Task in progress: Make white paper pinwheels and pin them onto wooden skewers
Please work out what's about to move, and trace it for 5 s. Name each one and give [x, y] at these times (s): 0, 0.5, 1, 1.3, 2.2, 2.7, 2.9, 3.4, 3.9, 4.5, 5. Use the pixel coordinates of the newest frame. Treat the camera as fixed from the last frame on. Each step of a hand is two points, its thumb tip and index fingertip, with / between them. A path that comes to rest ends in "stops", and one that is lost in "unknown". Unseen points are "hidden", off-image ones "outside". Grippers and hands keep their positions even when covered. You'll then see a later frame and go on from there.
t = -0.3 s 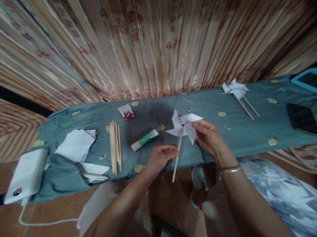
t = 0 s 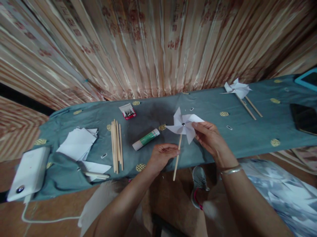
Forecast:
white paper pinwheel on a wooden skewer: [183, 124] [183, 124] [182, 123] [182, 123] [180, 123] [183, 124] [188, 127] [185, 126] [182, 123] [180, 122] [178, 120]
left hand: [185, 152]/[180, 150] [184, 152]/[179, 149] [183, 151]/[178, 148] [183, 151]/[178, 148] [184, 150]/[178, 148] [184, 153]/[179, 150] [186, 156]/[180, 153] [185, 154]/[179, 151] [182, 152]/[177, 148] [181, 151]/[177, 147] [180, 148]/[175, 145]
right hand: [192, 125]/[192, 125] [190, 125]/[188, 120] [189, 126]/[187, 122] [188, 126]/[186, 122] [183, 129]/[182, 125] [196, 120]/[191, 122] [197, 118]/[195, 121] [196, 119]/[196, 122] [194, 120]/[195, 123] [192, 122]/[194, 124] [189, 124]/[189, 123]

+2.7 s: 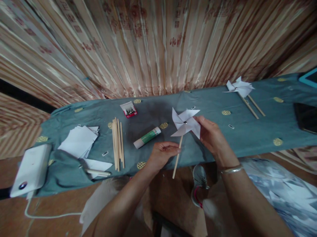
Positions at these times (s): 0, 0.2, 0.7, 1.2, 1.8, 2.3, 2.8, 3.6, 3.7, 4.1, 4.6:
white paper pinwheel on a wooden skewer: [185, 122] [190, 126] [187, 124] [184, 122] [182, 120] [180, 118] [180, 119] [178, 118] stops
left hand: [186, 151]/[181, 148] [188, 154]/[182, 151] [186, 152]/[181, 149] [183, 150]/[179, 146] [183, 149]/[178, 145] [181, 146]/[177, 143] [181, 147]/[177, 143] [180, 145]/[176, 142] [180, 145]/[175, 142] stops
right hand: [198, 117]/[193, 120] [200, 116]/[197, 119] [198, 117]/[198, 120] [196, 118]/[197, 121] [194, 120]/[196, 122] [190, 122]/[191, 122] [186, 125]/[187, 124] [191, 122]/[194, 124] [191, 123]/[194, 124] [188, 125]/[191, 127] [185, 127]/[189, 128]

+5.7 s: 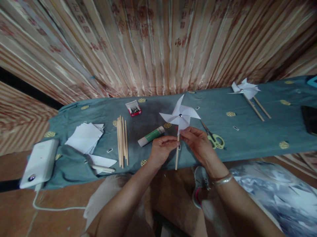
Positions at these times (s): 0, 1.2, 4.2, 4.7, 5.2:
white paper pinwheel on a wooden skewer: [180, 116] [171, 105] [236, 92] stops
left hand: [184, 144]/[179, 140] [177, 133]/[174, 131] [190, 203]/[198, 198] unknown
right hand: [181, 131]/[184, 135] [173, 148]/[176, 151] [172, 130]/[171, 125] stops

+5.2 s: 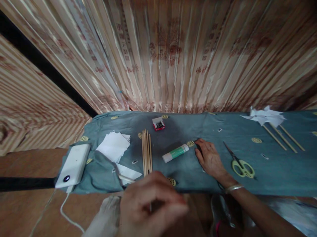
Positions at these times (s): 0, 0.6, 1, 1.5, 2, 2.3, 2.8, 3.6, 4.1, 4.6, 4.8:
white paper square: [113, 146] [115, 143] [114, 143] [135, 138] [208, 167] [209, 169] [210, 166] [208, 162] stops
right hand: [195, 150]/[193, 142] [196, 150]/[194, 142] [196, 150]/[194, 142] [197, 150]/[195, 142] [228, 154]/[225, 142] [224, 171]/[217, 157] [220, 177]/[211, 172] [216, 168]/[212, 169] [212, 161]/[212, 163] stops

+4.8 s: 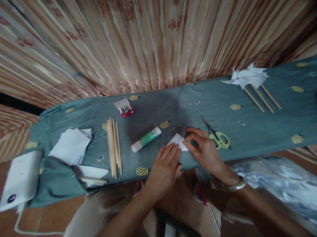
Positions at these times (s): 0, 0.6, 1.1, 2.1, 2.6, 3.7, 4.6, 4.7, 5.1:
white paper square: [178, 144] [177, 143] [178, 143] [179, 145] [180, 151] [184, 153] [179, 150] stops
left hand: [180, 164]/[183, 151] [181, 164]/[182, 151] [182, 165]/[183, 150] [165, 162]/[166, 154] [174, 157]/[178, 143] [172, 157]/[177, 157] [173, 157]/[174, 147] [174, 160]/[180, 150] [181, 170]/[184, 156]
right hand: [185, 141]/[186, 144] [185, 140]/[185, 142] [183, 148]/[184, 138] [198, 146]/[192, 138] [185, 152]/[185, 153] [199, 158]/[190, 151] [189, 149]/[189, 151] stops

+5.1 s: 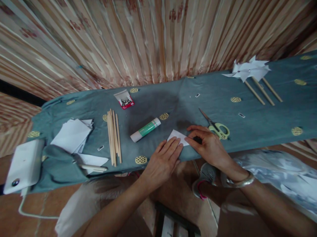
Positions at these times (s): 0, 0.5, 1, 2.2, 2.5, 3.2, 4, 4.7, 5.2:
white paper square: [177, 139] [177, 139] [177, 138] [178, 138] [179, 139] [178, 140] [177, 142] [176, 144] [174, 132]
right hand: [187, 138]/[188, 141] [187, 138]/[188, 141] [187, 138]/[188, 141] [184, 143]/[188, 139] [184, 142]/[188, 140] [185, 143]/[188, 139] [199, 141]/[194, 140] [188, 142]/[185, 142] [188, 131]/[185, 131]

